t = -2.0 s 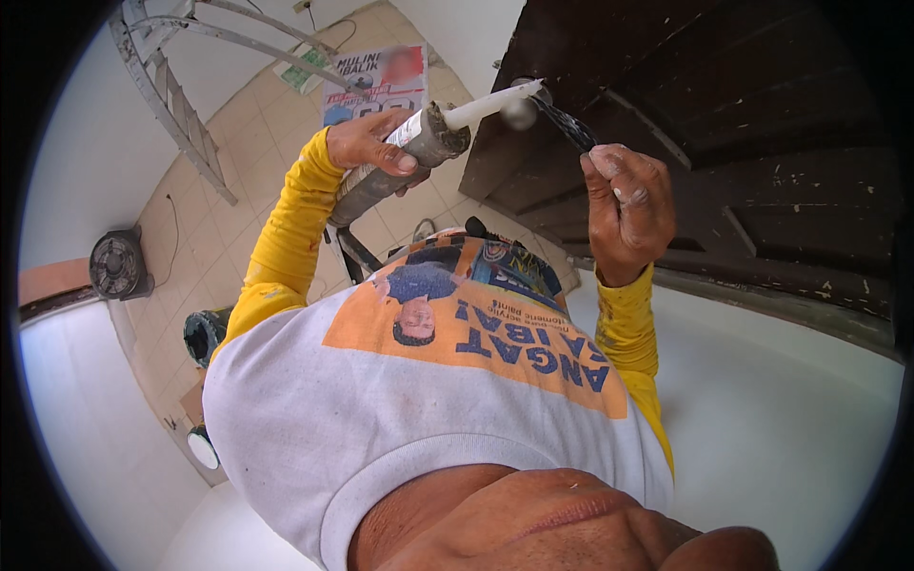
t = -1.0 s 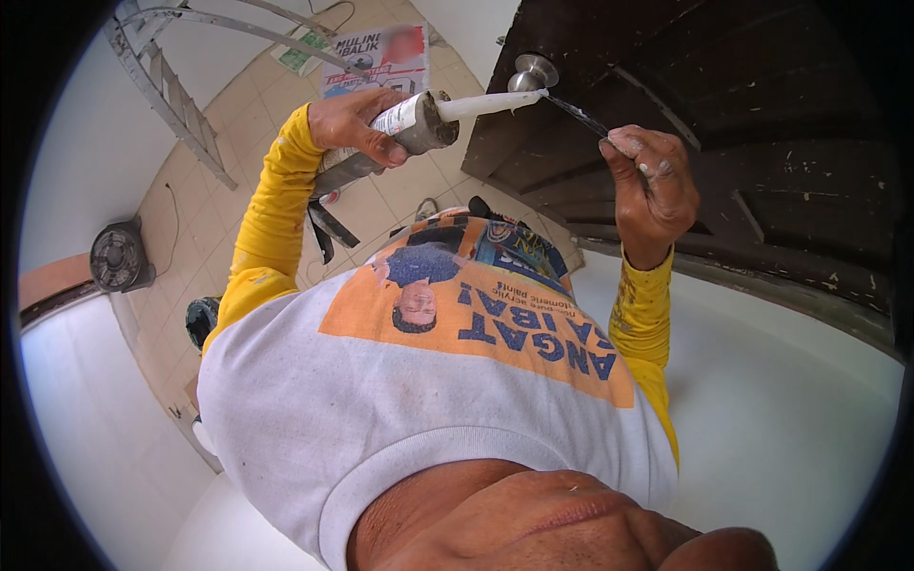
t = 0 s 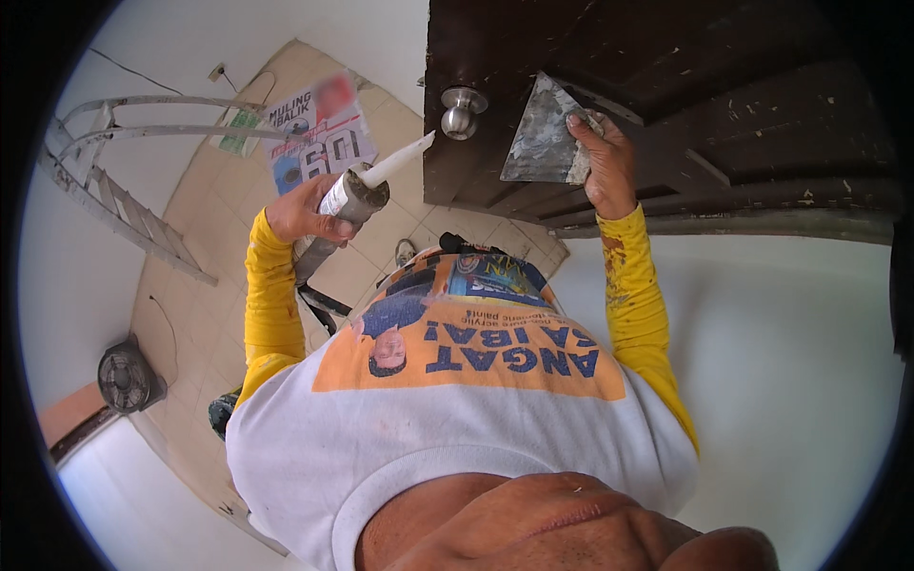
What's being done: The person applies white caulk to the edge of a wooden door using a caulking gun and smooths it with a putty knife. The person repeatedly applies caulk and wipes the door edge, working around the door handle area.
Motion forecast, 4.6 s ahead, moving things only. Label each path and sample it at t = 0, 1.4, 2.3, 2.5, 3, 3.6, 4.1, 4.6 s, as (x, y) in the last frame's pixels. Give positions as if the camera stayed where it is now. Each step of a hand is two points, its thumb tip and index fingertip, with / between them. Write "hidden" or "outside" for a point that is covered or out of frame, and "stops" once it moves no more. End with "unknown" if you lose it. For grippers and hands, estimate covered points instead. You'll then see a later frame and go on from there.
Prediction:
caulking gun with white nozzle: (338, 214) (282, 171) (286, 167) (280, 166) (270, 185) (311, 196) (331, 181) (288, 211)
paint-stained metal putty knife: (550, 138) (507, 168) (448, 172) (450, 172) (496, 12) (514, 4) outside (557, 152)
left hand: (350, 237)/(363, 202) (169, 120)/(216, 69) (209, 118)/(251, 95) (197, 120)/(240, 89) (246, 165)/(301, 73) (318, 198)/(366, 115) (340, 194)/(364, 113) (281, 207)/(311, 142)
right hand: (572, 120)/(575, 112) (508, 165)/(490, 155) (468, 147)/(428, 145) (473, 148)/(440, 137) (555, 78)/(560, 52) (547, 59)/(540, 27) (574, 52)/(579, 26) (580, 147)/(584, 137)

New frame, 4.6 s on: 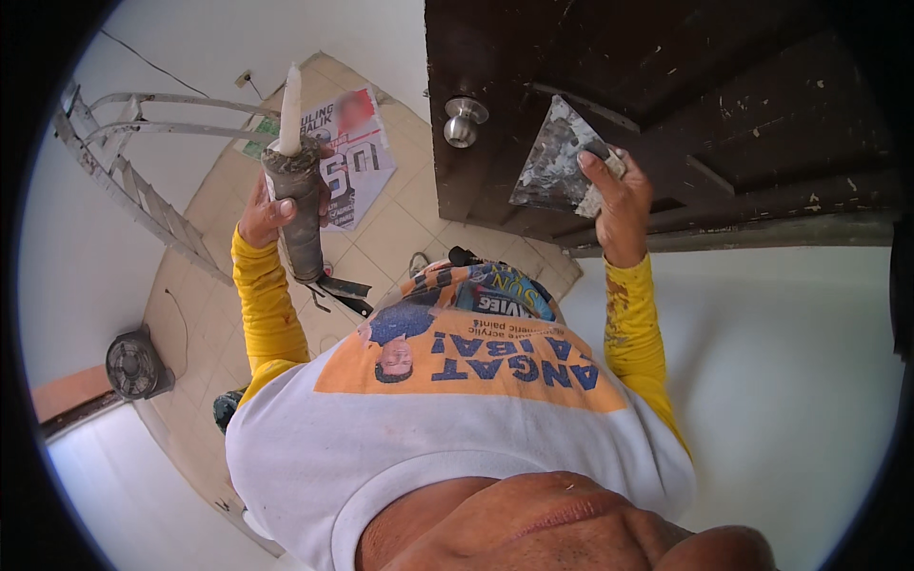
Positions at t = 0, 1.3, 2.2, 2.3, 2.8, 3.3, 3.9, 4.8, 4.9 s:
caulking gun with white nozzle: (299, 211) (297, 201) (300, 193) (301, 190) (296, 164) (296, 158) (284, 165) (300, 199) (312, 219)
paint-stained metal putty knife: (563, 163) (555, 151) (561, 152) (561, 155) (575, 171) (579, 174) (545, 196) (569, 276) (568, 307)
left hand: (290, 206)/(324, 148) (286, 196)/(319, 139) (291, 190)/(328, 141) (290, 187)/(329, 139) (286, 158)/(333, 120) (287, 151)/(334, 115) (277, 157)/(321, 118) (307, 187)/(324, 153) (323, 197)/(333, 174)
right hand: (585, 156)/(590, 148) (572, 130)/(567, 130) (575, 126)/(571, 120) (575, 127)/(569, 124) (597, 139)/(590, 139) (589, 143)/(584, 146) (561, 180)/(562, 181) (569, 280)/(576, 279) (576, 301)/(584, 300)

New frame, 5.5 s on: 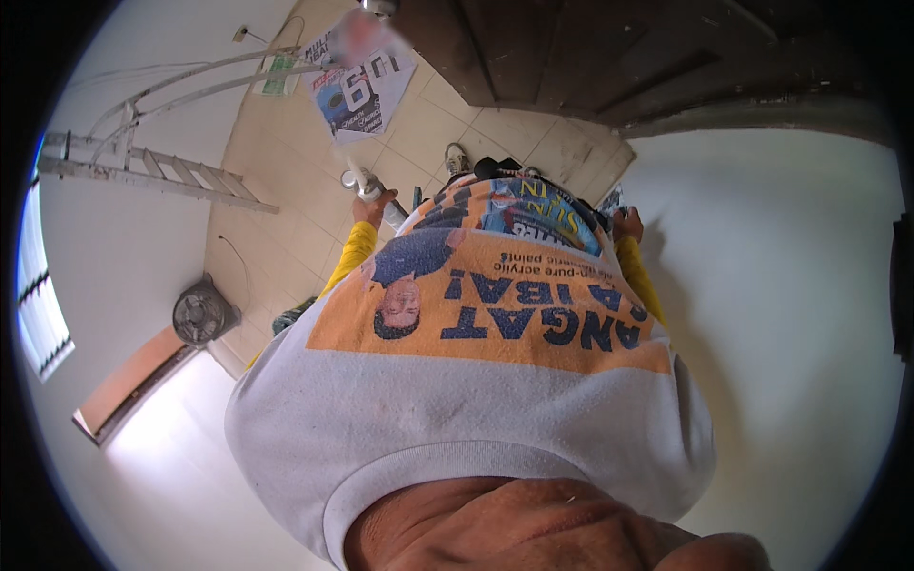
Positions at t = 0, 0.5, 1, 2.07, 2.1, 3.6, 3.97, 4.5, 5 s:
caulking gun with white nozzle: (370, 193) (421, 231) (397, 222) (242, 126) (243, 122) (186, 182) (189, 139) (199, 103) (223, 99)
paint-stained metal putty knife: (611, 207) (638, 171) (565, 114) (354, 16) (358, 11) (197, 16) outside outside outside
left hand: (394, 193)/(384, 191) (438, 223)/(422, 222) (402, 201)/(379, 195) (176, 105)/(195, 85) (179, 102)/(198, 83) (172, 192)/(204, 101) (170, 145)/(229, 74) (184, 115)/(247, 57) (215, 119)/(272, 66)
right hand: (616, 209)/(625, 207) (640, 178)/(648, 172) (580, 114)/(574, 97) outside/(332, 22) outside/(343, 20) (234, 12)/(199, 0) outside (246, 1)/outside outside

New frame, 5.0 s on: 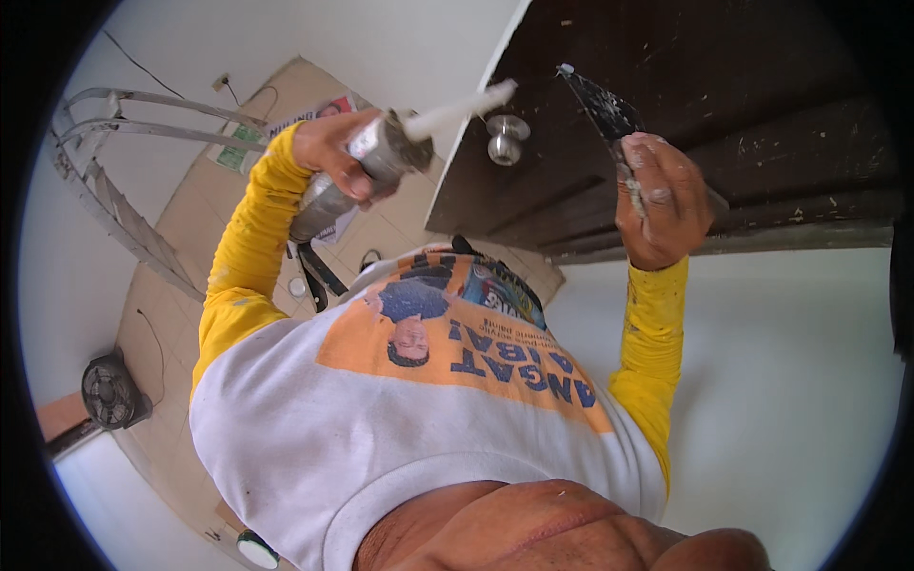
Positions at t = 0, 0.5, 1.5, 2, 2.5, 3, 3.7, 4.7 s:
caulking gun with white nozzle: (354, 174) (331, 190) (339, 190) (341, 190) (342, 190) (344, 187) (345, 188) (351, 191)
paint-stained metal putty knife: (607, 117) (557, 160) (556, 141) (555, 138) (573, 145) (556, 150) (558, 144) (571, 149)
left hand: (362, 201)/(416, 165) (335, 182)/(377, 152) (343, 187)/(384, 162) (344, 189)/(384, 166) (345, 190)/(385, 166) (348, 185)/(390, 162) (348, 188)/(389, 164) (358, 191)/(398, 172)
right hand: (623, 161)/(624, 140) (574, 185)/(568, 165) (573, 156)/(571, 145) (569, 153)/(569, 140) (583, 159)/(588, 150) (574, 165)/(571, 152) (573, 158)/(571, 146) (579, 164)/(584, 158)

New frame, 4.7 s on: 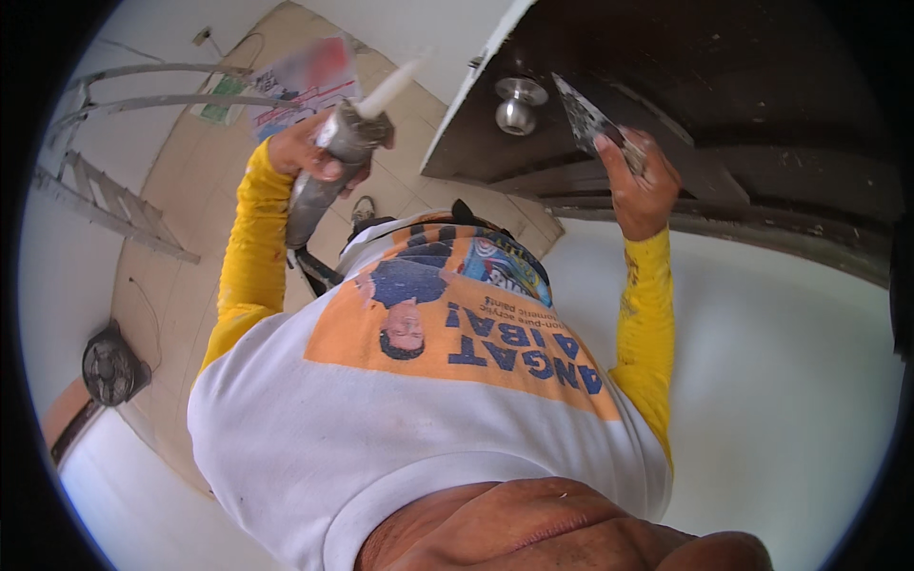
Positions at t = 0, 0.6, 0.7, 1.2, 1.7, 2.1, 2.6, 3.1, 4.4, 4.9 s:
caulking gun with white nozzle: (327, 171) (325, 156) (274, 135) (213, 112) (233, 118) (191, 94) (258, 114) (282, 124) (273, 159) (271, 159)
paint-stained metal putty knife: (591, 123) (548, 128) (532, 132) (388, 206) (373, 144) (449, 85) outside (644, 30) (549, 105) (547, 96)
left hand: (334, 177)/(384, 141) (345, 152)/(388, 111) (260, 108)/(337, 60) (146, 57)/outside (169, 57)/(216, 11) (153, 81)/outside (256, 158)/(355, 56) (293, 181)/(368, 96) (281, 190)/(314, 129) (279, 194)/(314, 127)
right hand: (599, 141)/(606, 135) (574, 168)/(577, 135) (554, 168)/(563, 135) (411, 167)/(360, 159) (394, 152)/(384, 136) (479, 130)/(500, 97) (643, 57)/(667, 36) (677, 91)/(709, 87) (572, 126)/(566, 112) (577, 119)/(566, 101)

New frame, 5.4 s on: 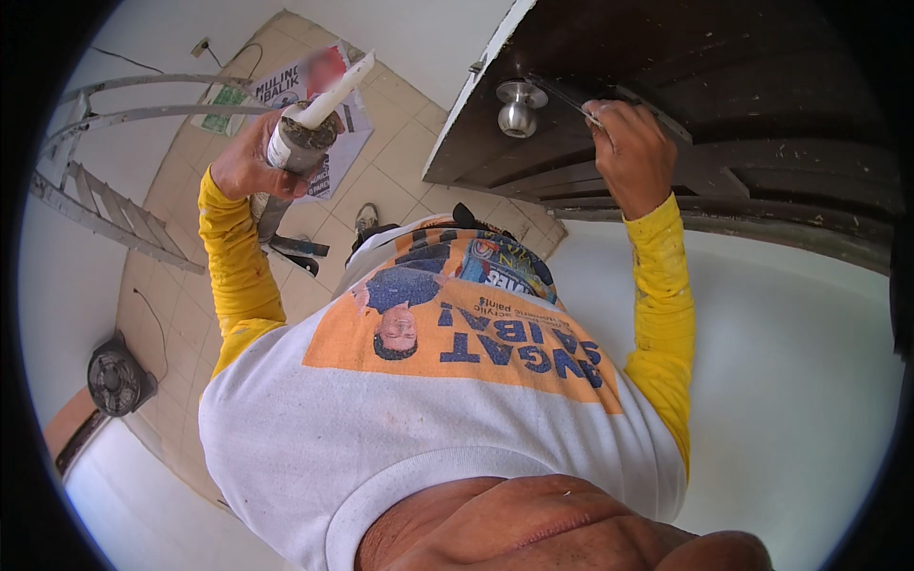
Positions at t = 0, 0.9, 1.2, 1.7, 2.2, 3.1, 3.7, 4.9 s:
caulking gun with white nozzle: (291, 160) (294, 158) (296, 160) (294, 162) (294, 166) (294, 170) (296, 166) (311, 168)
paint-stained metal putty knife: (568, 98) (564, 100) (574, 98) (563, 99) (561, 102) (582, 111) (579, 101) (519, 120)
left hand: (298, 195)/(330, 132) (308, 193)/(334, 131) (307, 195)/(334, 135) (305, 195)/(338, 136) (306, 200)/(333, 136) (305, 205)/(337, 141) (306, 199)/(333, 141) (316, 203)/(361, 144)
right hand: (599, 123)/(590, 108) (586, 116)/(578, 101) (598, 119)/(594, 102) (589, 119)/(581, 103) (576, 131)/(575, 114) (597, 121)/(600, 110) (592, 107)/(596, 98) (550, 154)/(547, 131)

